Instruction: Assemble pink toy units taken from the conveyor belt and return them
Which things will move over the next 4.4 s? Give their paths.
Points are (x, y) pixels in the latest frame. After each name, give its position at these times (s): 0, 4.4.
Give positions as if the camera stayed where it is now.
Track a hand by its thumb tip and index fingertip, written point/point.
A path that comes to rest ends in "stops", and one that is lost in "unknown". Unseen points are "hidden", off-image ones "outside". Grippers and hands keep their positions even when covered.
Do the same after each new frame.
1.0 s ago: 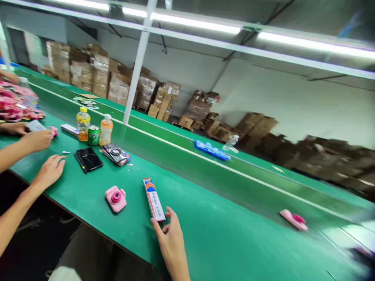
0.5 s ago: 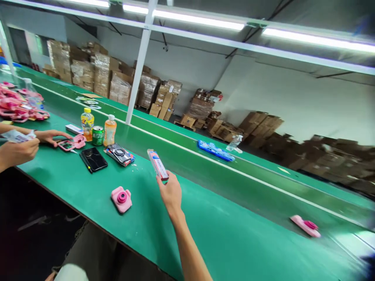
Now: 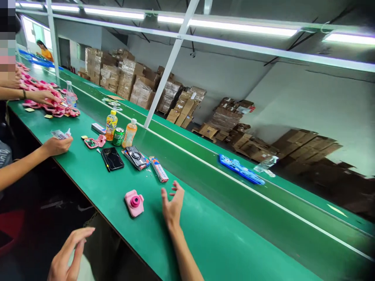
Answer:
pink toy camera: (134, 203) (158, 220)
left hand: (88, 233)/(97, 223) (150, 215)/(149, 210)
right hand: (159, 189)/(169, 181) (152, 220)/(146, 217)

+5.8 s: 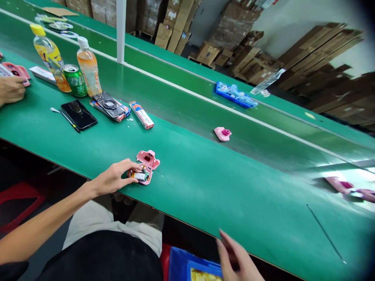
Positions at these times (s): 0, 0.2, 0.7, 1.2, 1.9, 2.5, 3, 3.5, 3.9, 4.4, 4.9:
left hand: (137, 178)/(141, 171) (139, 180)/(144, 173) (138, 181)/(140, 152) (135, 167)/(139, 170) (135, 168)/(139, 169) (135, 178)/(137, 175) (136, 180)/(138, 173) (138, 181)/(142, 169) (141, 178)/(144, 168) (139, 182)/(143, 171) (131, 175)/(136, 174)
right hand: (210, 234)/(212, 226) (149, 188)/(142, 182) (144, 178)/(138, 172) (149, 181)/(138, 175) (147, 181)/(137, 175) (148, 185)/(138, 172) (153, 181)/(153, 180) (144, 173)/(144, 183) (148, 177)/(144, 186) (147, 187)/(140, 180) (145, 184)/(139, 178)

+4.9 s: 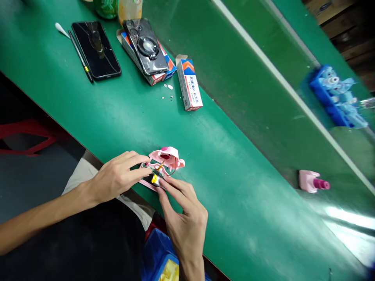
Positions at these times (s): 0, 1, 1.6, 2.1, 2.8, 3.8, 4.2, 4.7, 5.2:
pink toy camera: (161, 168) (164, 169) (155, 187) hidden hidden hidden hidden (314, 139) hidden
pink toy camera: hidden hidden (54, 78) (54, 78) (54, 78) (54, 78) (54, 78) (54, 78) (101, 122)
small silver and yellow battery: hidden hidden (32, 52) (32, 52) (32, 52) (32, 52) (32, 52) (32, 52) (84, 102)
left hand: (146, 171)/(152, 172) (144, 181)/(151, 173) (143, 182)/(148, 175) (142, 184)/(147, 174) (128, 114)/(167, 114) (160, 126)/(165, 124) (165, 141)/(164, 139) (28, 56)/(26, 47) (89, 99)/(85, 102)
right hand: (160, 189)/(157, 180) (157, 190)/(148, 175) (185, 192)/(178, 183) (146, 143)/(171, 146) (178, 126)/(162, 104) (186, 155)/(175, 148) (172, 162)/(171, 157) (312, 118)/(306, 128) (107, 127)/(116, 122)

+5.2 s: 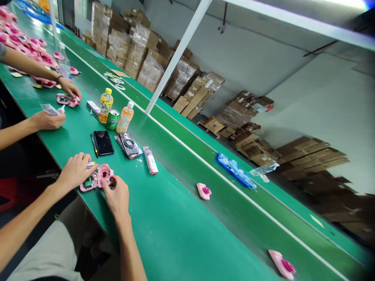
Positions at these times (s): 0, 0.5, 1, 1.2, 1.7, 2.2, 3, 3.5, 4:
pink toy camera: (98, 178) (140, 217) (138, 213) (140, 210) (134, 216) (132, 214) (135, 212) (137, 211) (139, 214)
small silver and yellow battery: (91, 165) (129, 198) (128, 198) (127, 199) (126, 203) (125, 204) (126, 198) (129, 206) (131, 223)
left hand: (95, 164)/(91, 164) (136, 199)/(135, 199) (126, 199)/(131, 192) (129, 198)/(129, 206) (131, 204)/(135, 204) (131, 202)/(132, 208) (129, 204)/(132, 206) (130, 213)/(133, 204) (127, 225)/(134, 226)
right hand: (104, 181)/(108, 178) (156, 219)/(161, 212) (131, 205)/(129, 200) (128, 208)/(124, 202) (132, 199)/(129, 200) (131, 200)/(128, 201) (128, 211)/(121, 208) outside unknown

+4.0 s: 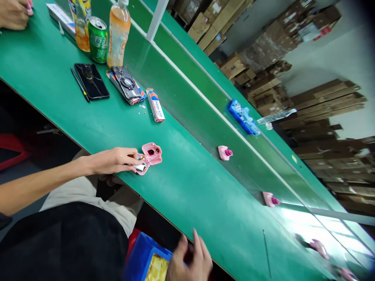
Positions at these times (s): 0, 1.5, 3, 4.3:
pink toy camera: (147, 158) (145, 160) (142, 155) (141, 139)
left hand: (136, 168)/(142, 168) (136, 162)/(137, 165) (133, 163)/(137, 147) (133, 131)/(135, 129)

